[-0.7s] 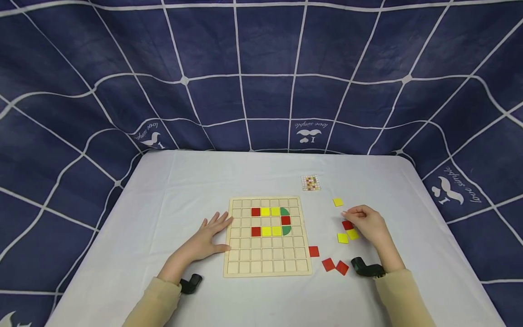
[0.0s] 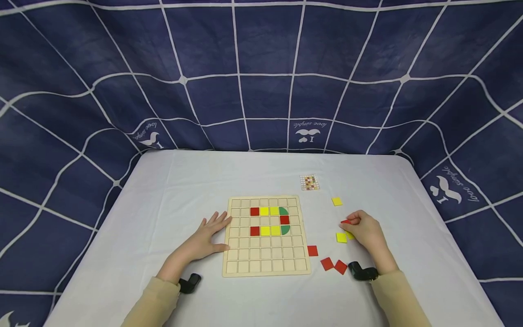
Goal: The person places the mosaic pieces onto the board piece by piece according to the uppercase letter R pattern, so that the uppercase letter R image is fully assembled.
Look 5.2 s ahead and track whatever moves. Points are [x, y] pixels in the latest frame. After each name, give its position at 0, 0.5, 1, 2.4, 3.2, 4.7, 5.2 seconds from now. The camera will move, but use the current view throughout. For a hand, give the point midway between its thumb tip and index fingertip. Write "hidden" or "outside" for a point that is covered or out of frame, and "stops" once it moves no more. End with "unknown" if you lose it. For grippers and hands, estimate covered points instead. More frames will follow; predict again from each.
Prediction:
red square tile: [349, 221] [329, 208] [276, 209] [255, 221] stops
yellow square tile: [337, 201] [337, 201] [337, 201] [337, 201] [337, 201] [293, 215] [255, 236]
right hand: [345, 226] [327, 214] [275, 214] [264, 212] [334, 197] [292, 219] [254, 241]

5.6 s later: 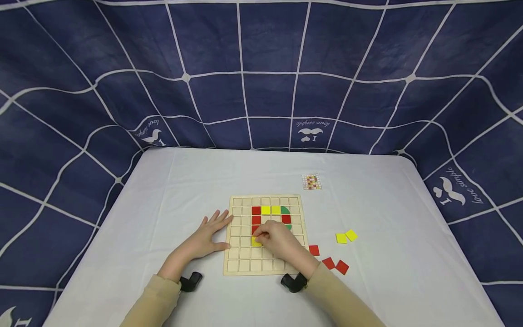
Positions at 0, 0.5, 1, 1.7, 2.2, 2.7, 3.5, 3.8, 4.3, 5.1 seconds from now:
yellow square tile: [351, 234] [351, 234] [351, 234] [351, 234] [350, 234] [346, 229] [273, 241] [260, 248] [256, 252] [256, 252]
right hand: [250, 243] [252, 242] [265, 238] [344, 232] [350, 237] [345, 235] [271, 245] [257, 252] [252, 255] [281, 243]

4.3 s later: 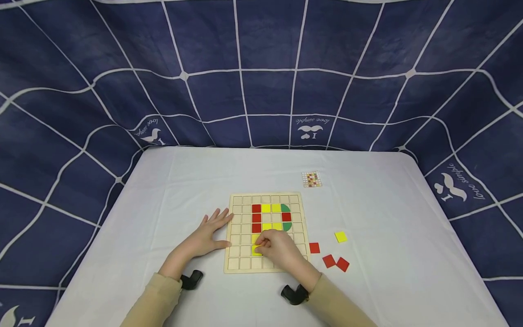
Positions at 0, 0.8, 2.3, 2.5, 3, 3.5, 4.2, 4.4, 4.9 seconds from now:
red square tile: [315, 247] hidden [311, 239] [297, 239] [262, 254] [256, 262] stops
right hand: [252, 253] [281, 241] [309, 246] [295, 245] [259, 260] [252, 265] [263, 257] [287, 243] [335, 233]

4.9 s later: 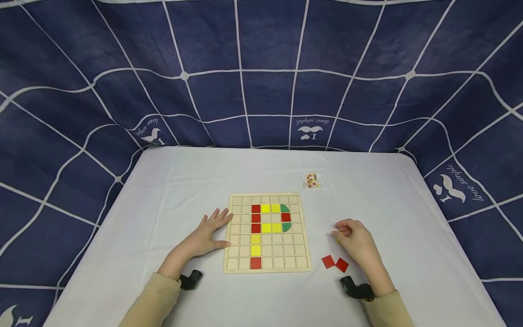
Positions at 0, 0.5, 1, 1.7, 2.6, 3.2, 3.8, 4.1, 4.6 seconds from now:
yellow square tile: [340, 236] [339, 234] [333, 235] [282, 230] [266, 239] stops
right hand: [334, 233] [338, 238] [331, 239] [282, 234] [263, 241] [269, 239] [320, 248] [325, 259] [325, 267]

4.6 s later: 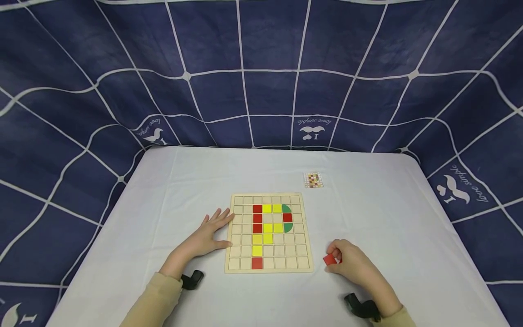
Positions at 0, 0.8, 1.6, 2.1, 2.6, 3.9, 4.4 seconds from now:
red square tile: [329, 260] [296, 241] [280, 250] stops
right hand: [327, 268] [296, 248] [277, 254] [278, 252] [319, 247] [336, 272] unknown

